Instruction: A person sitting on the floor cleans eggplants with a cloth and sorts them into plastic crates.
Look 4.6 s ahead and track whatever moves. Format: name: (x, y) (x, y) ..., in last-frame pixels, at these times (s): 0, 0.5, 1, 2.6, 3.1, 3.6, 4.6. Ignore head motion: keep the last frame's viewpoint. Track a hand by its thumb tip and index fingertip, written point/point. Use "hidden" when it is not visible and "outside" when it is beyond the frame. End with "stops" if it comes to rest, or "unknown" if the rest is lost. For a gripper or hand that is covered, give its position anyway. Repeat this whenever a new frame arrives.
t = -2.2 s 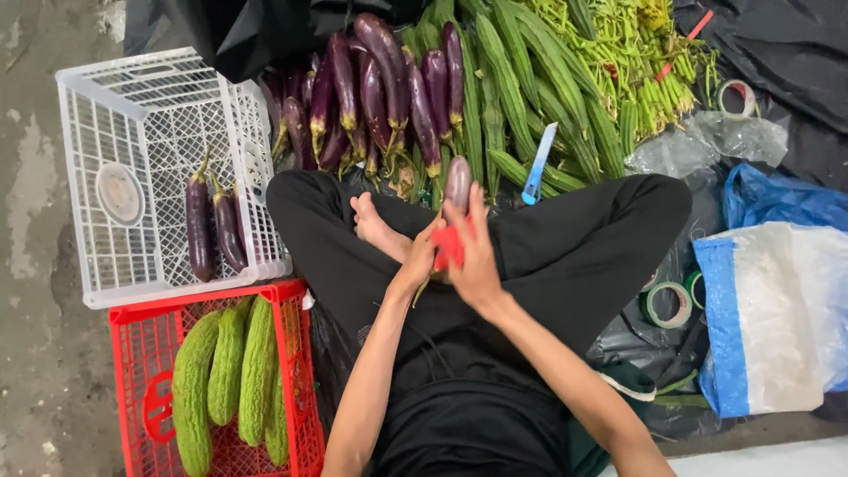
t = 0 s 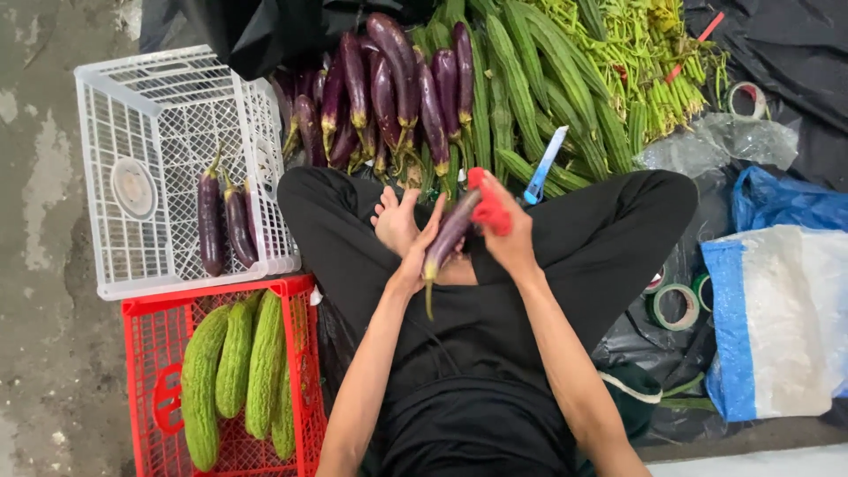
purple eggplant: (450, 232) (454, 229) (459, 218) (456, 220) (451, 213) (453, 221) (460, 214)
red cloth: (489, 207) (488, 222) (475, 256) (453, 263) (428, 298) (493, 202) (510, 192)
left hand: (442, 209)/(435, 199) (423, 212)/(425, 188) (445, 228)/(450, 194) (415, 218)/(409, 206) (387, 219)/(446, 197) (433, 213)/(451, 195) (444, 227)/(447, 192)
right hand: (476, 212)/(483, 183) (490, 239)/(470, 204) (458, 268)/(449, 242) (459, 257)/(444, 233) (430, 289)/(418, 268) (495, 201)/(491, 179) (507, 194)/(534, 168)

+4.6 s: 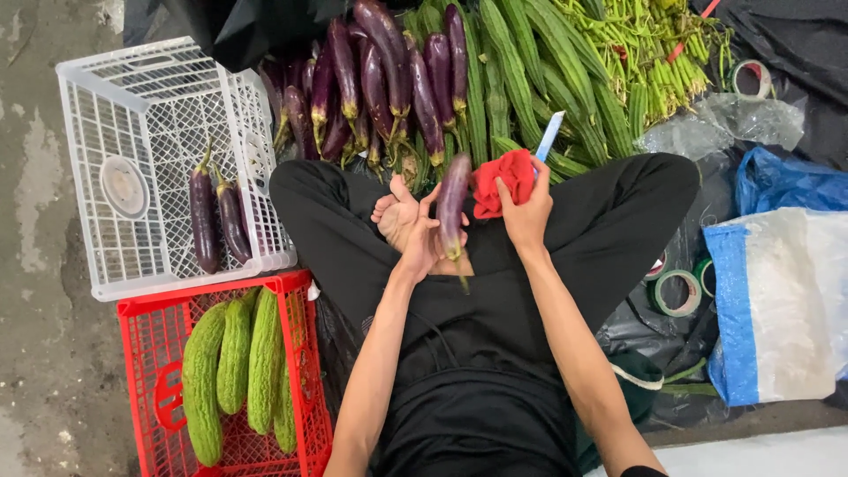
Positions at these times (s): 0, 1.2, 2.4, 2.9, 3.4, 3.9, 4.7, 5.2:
purple eggplant: (452, 205) (455, 235) (440, 217) (442, 210) (451, 236) (453, 237) (454, 231) (460, 236)
red cloth: (502, 182) (452, 202) (460, 224) (447, 223) (492, 186) (499, 194) (499, 186) (493, 201)
left hand: (436, 219)/(439, 183) (465, 257)/(463, 221) (427, 206)/(413, 186) (437, 216)/(443, 199) (441, 217)/(463, 233) (449, 209)/(462, 238) (445, 208)/(465, 227) (458, 217)/(471, 192)
right hand: (500, 184)/(527, 156) (441, 202)/(457, 199) (460, 207)/(473, 195) (427, 225)/(442, 224) (477, 177)/(484, 156) (473, 195)/(484, 179) (514, 167)/(524, 158) (469, 184)/(474, 173)

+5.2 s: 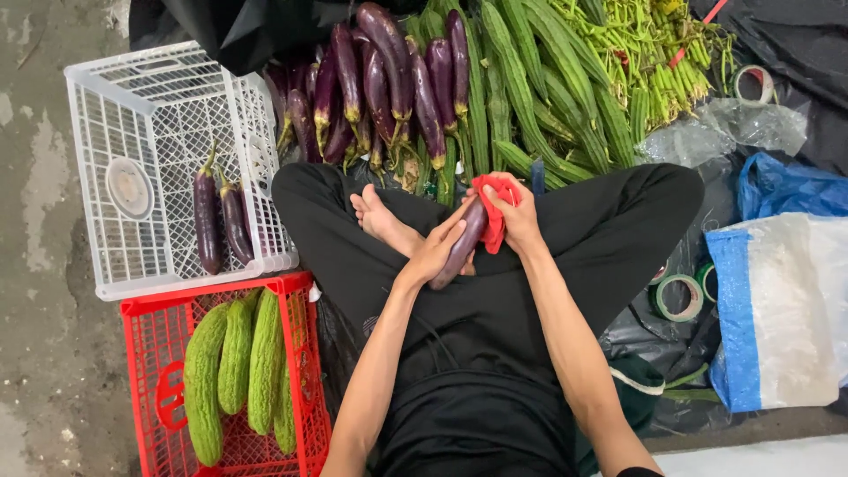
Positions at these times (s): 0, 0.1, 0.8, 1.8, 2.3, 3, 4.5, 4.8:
purple eggplant: (462, 240) (458, 239) (452, 238) (459, 243) (448, 238) (443, 254) (410, 204) (437, 221)
red cloth: (496, 205) (494, 206) (505, 193) (496, 198) (522, 189) (445, 199) (448, 230) (488, 211)
left hand: (460, 221)/(474, 197) (456, 218)/(471, 194) (443, 209)/(467, 206) (474, 232)/(472, 210) (441, 213)/(455, 207) (373, 177)/(356, 192) (409, 211)/(401, 189) (448, 227)/(387, 201)
right hand: (473, 189)/(477, 178) (473, 190)/(474, 177) (494, 185)/(542, 150) (495, 189)/(492, 172) (525, 176)/(553, 166) (436, 212)/(433, 183) (460, 251)/(447, 223) (486, 222)/(491, 199)

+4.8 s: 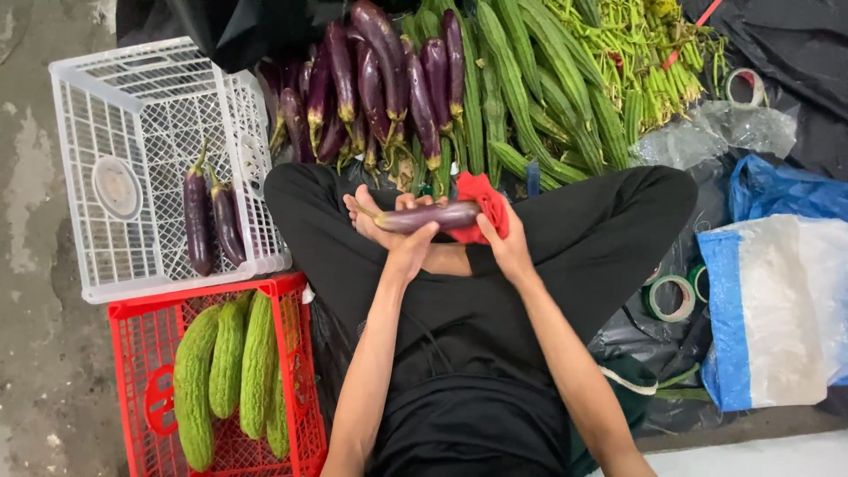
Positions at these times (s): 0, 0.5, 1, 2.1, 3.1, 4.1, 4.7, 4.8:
purple eggplant: (429, 217) (427, 217) (437, 215) (448, 195) (160, 183) (164, 228) stops
red cloth: (480, 207) (482, 209) (516, 176) (478, 185) stops
left hand: (440, 224)/(377, 197) (448, 227)/(436, 206) (461, 221)/(444, 192) (458, 219)/(435, 196) (197, 197)/(153, 187) (238, 157)/(218, 138) (391, 141)/(384, 152) (391, 142)/(383, 157)
right hand: (479, 218)/(484, 195) (467, 220)/(484, 213) (491, 189)/(532, 167) (451, 235)/(461, 196) (458, 224)/(451, 213) (457, 223)/(452, 212) (537, 202)/(559, 195) (537, 199)/(555, 195)

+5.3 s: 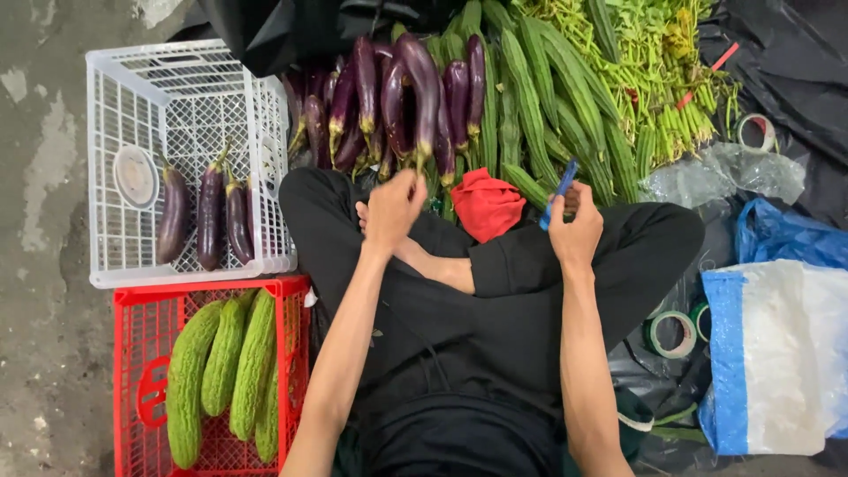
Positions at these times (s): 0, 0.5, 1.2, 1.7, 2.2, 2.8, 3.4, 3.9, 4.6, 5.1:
blue utility knife: (559, 193) (558, 177) (533, 184) (529, 191) (525, 196) (499, 219) (495, 220) (497, 221) (488, 226) (492, 219)
curved purple eggplant: (423, 87) (463, 230) (484, 311) (490, 321) (452, 270) (448, 258) (450, 263) stops
left hand: (423, 176)/(411, 195) (467, 197)/(448, 218) (513, 271)/(486, 295) (517, 343)/(510, 315) (476, 232)/(466, 219) (476, 227)/(464, 216) (474, 231)/(474, 220) (472, 221)/(462, 247) (480, 237)/(470, 235) (474, 230)/(470, 233)
right hand: (560, 198)/(563, 186) (555, 196)/(566, 165) (535, 196)/(542, 184) (530, 198)/(534, 186) (524, 200)/(525, 189) (497, 229)/(500, 206) (486, 229)/(487, 212) (476, 230)/(479, 212) stops

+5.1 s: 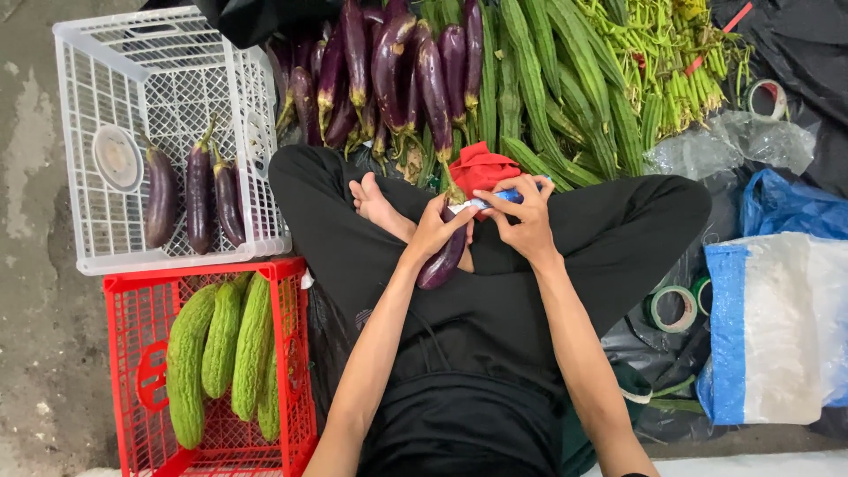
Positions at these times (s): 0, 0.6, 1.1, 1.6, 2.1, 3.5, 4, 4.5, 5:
left hand: (474, 209)/(470, 212) (474, 207)/(469, 191) (475, 207)/(469, 199) (480, 224)/(473, 203) (471, 214)/(473, 208) (466, 213)/(463, 205) (463, 204)/(463, 192) (488, 226)/(482, 228) (478, 233)/(472, 194)

